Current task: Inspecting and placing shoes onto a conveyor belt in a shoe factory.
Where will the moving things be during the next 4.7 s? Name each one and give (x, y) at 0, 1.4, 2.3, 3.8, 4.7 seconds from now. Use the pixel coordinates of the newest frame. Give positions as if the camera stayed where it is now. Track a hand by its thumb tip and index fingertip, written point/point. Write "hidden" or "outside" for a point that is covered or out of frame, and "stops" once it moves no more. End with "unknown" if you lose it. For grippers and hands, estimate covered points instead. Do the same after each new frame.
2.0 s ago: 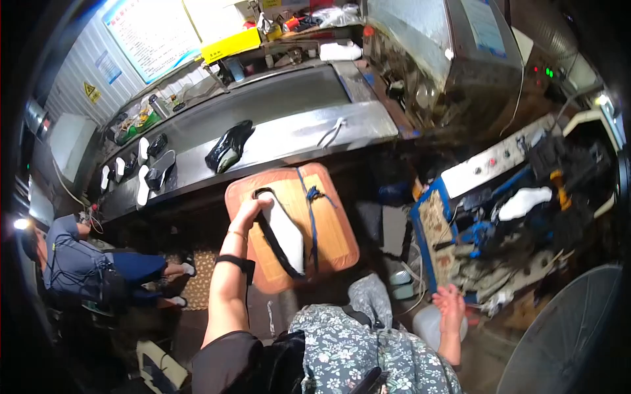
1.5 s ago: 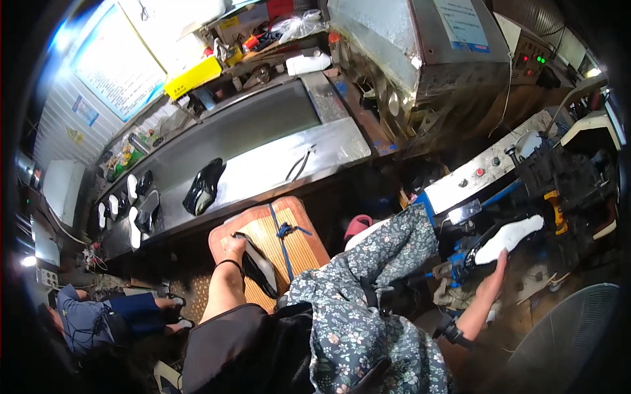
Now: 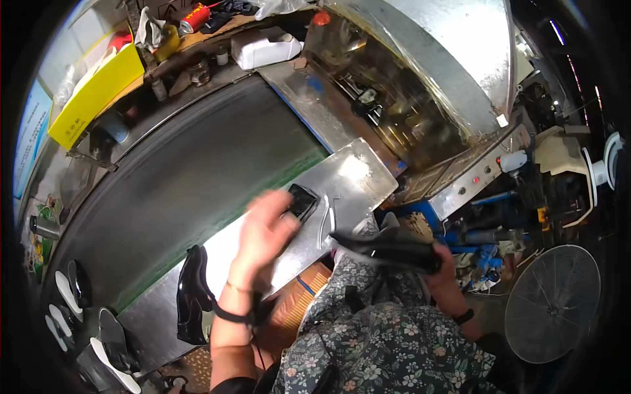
black shoe with white sole: (296, 206) (276, 225) (397, 283) (372, 271) (374, 272)
black shoe with white sole: (386, 251) (382, 135) stops
left hand: (291, 234)/(287, 204) (269, 255)/(249, 213) (387, 245)/(384, 229) (344, 233)/(339, 231) (373, 210)/(373, 221)
right hand: (431, 260)/(422, 239) (366, 263)/(363, 252) (378, 262)/(384, 247) (366, 261)/(368, 245) (391, 216)/(372, 226)

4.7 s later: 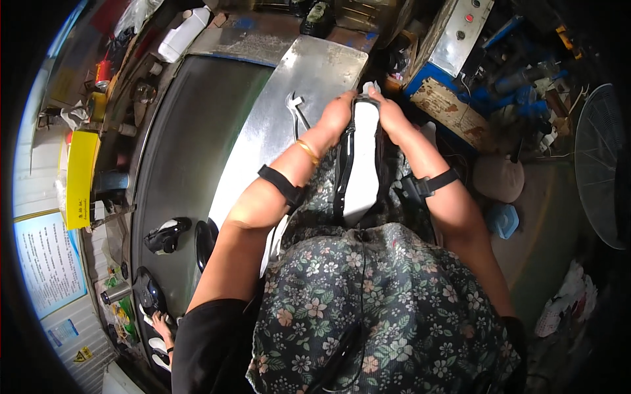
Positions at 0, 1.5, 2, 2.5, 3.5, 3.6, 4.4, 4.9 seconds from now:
black shoe with white sole: (360, 161) hidden hidden hidden (577, 56) stops
black shoe with white sole: (205, 244) (205, 244) (205, 244) (222, 270) (371, 167) (369, 166) (364, 162) (333, 166)
left hand: (342, 91)/(357, 103) (359, 169)/(364, 159) (322, 180)/(321, 163) (222, 250)/(202, 245) (369, 122)/(366, 109) (373, 131)/(361, 104) (367, 123)/(360, 99) (324, 147)/(309, 141)
right hand: (371, 88)/(359, 109) (554, 87)/(566, 70) (564, 98)/(572, 84) unknown

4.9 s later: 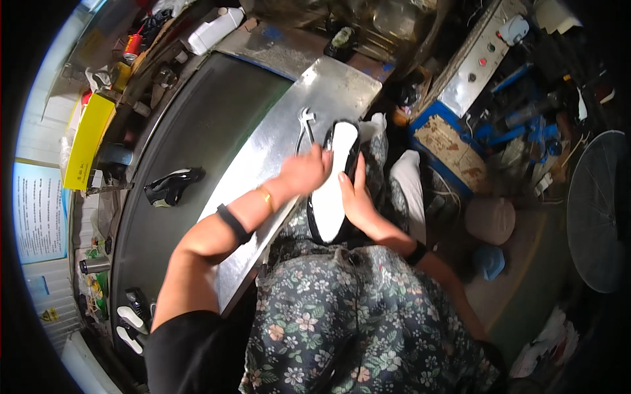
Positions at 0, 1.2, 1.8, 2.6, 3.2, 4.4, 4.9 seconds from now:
black shoe with white sole: (577, 103) (577, 103) (559, 112) (380, 206) (373, 46) stops
black shoe with white sole: (333, 182) (315, 164) (261, 163) (261, 163) (275, 157) (574, 112) (563, 97)
left hand: (328, 163)/(315, 155) (301, 186)/(310, 169) (348, 164)/(349, 153) (386, 197)/(383, 158) (265, 140)/(263, 139) (356, 175)/(354, 159) (322, 86)/(322, 88)
right hand: (341, 179)/(361, 157) (374, 98)/(373, 97) (533, 144)/(563, 136) (414, 201)/(392, 182) (355, 88)/(364, 73) (554, 132)/(566, 112) (550, 106)/(559, 97)

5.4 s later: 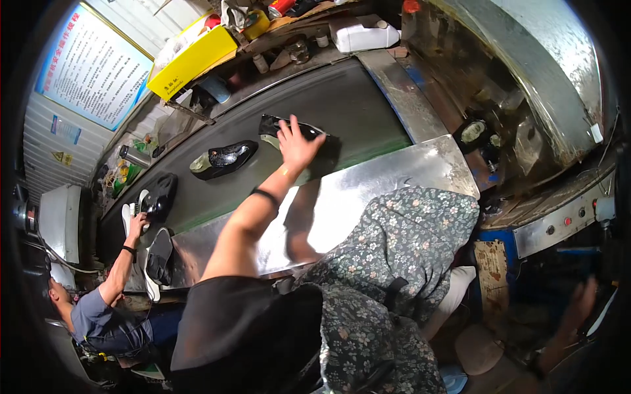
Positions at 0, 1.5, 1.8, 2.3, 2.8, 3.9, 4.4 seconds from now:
black shoe with white sole: (293, 133) (412, 315) (413, 281) (408, 282) (408, 275) (398, 264) (402, 274)
left hand: (317, 138)/(289, 125) (453, 255)/(457, 253) (441, 248)/(450, 229) (428, 257)/(436, 235) (407, 260)/(401, 230) (436, 202)/(434, 225) (386, 277)/(387, 240)
right hand: (564, 287)/(572, 278) (441, 274)/(455, 258) (427, 273)/(424, 274) (426, 267)/(417, 273) (421, 265)/(434, 252) (457, 227)/(441, 226) (455, 232)/(435, 218)

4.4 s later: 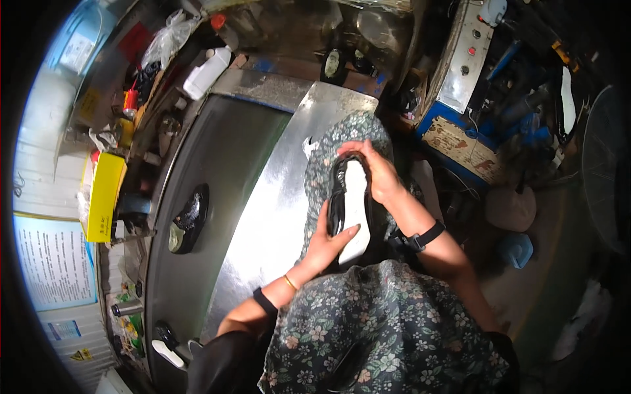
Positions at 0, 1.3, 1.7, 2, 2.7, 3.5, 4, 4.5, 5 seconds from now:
black shoe with white sole: (565, 102) (322, 104) (296, 57) (302, 61) stops
black shoe with white sole: (351, 209) (279, 195) (279, 195) (279, 195) (497, 97) (567, 79) (564, 86) (558, 73) hidden
black shoe with white sole: (188, 219) (188, 219) (188, 219) (188, 219) (188, 219) (188, 219) (188, 219) (188, 219) (205, 177)
left hand: (353, 224)/(330, 198) (304, 109)/(312, 110) (301, 66)/(289, 52) (311, 153)/(300, 119) (388, 197)/(389, 168) (371, 200)/(377, 195) (375, 196)/(380, 190) (338, 187)/(341, 182) (203, 209)/(186, 211)
right hand: (366, 141)/(342, 148) (395, 137)/(382, 116) (438, 191)/(439, 180) (435, 209)/(434, 201) (493, 156)/(510, 111) (564, 109)/(573, 86) (549, 107)/(563, 89) (552, 94)/(560, 79) (523, 80)/(522, 71)

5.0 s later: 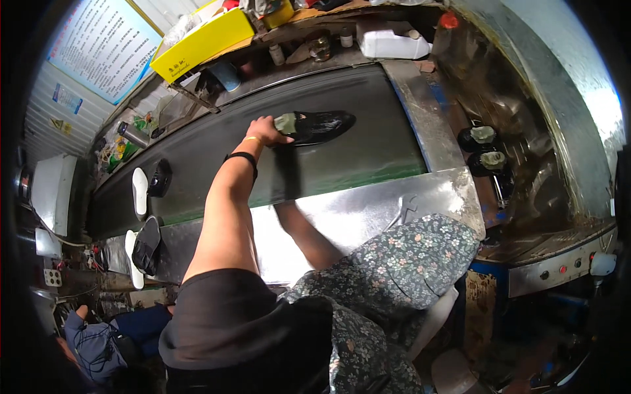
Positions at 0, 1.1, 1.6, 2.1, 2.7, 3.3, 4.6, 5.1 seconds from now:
black shoe with white sole: hidden hidden hidden hidden hidden hidden (559, 365) (466, 360)
black shoe with white sole: (314, 128) (391, 336) (400, 313) (387, 296) (393, 285) (386, 275) (363, 198) (337, 211)
left hand: (281, 145)/(265, 128) (455, 280)/(446, 294) (440, 293)/(450, 273) (426, 288)/(437, 268) (417, 256)/(418, 256) (392, 266)/(396, 259) (333, 270)/(345, 241) (444, 230)/(436, 289)
right hand: (559, 330)/(566, 323) (417, 321)/(446, 313) (430, 304)/(444, 295) (422, 300)/(401, 292) (417, 296)/(431, 282) (409, 299)/(428, 288) unknown

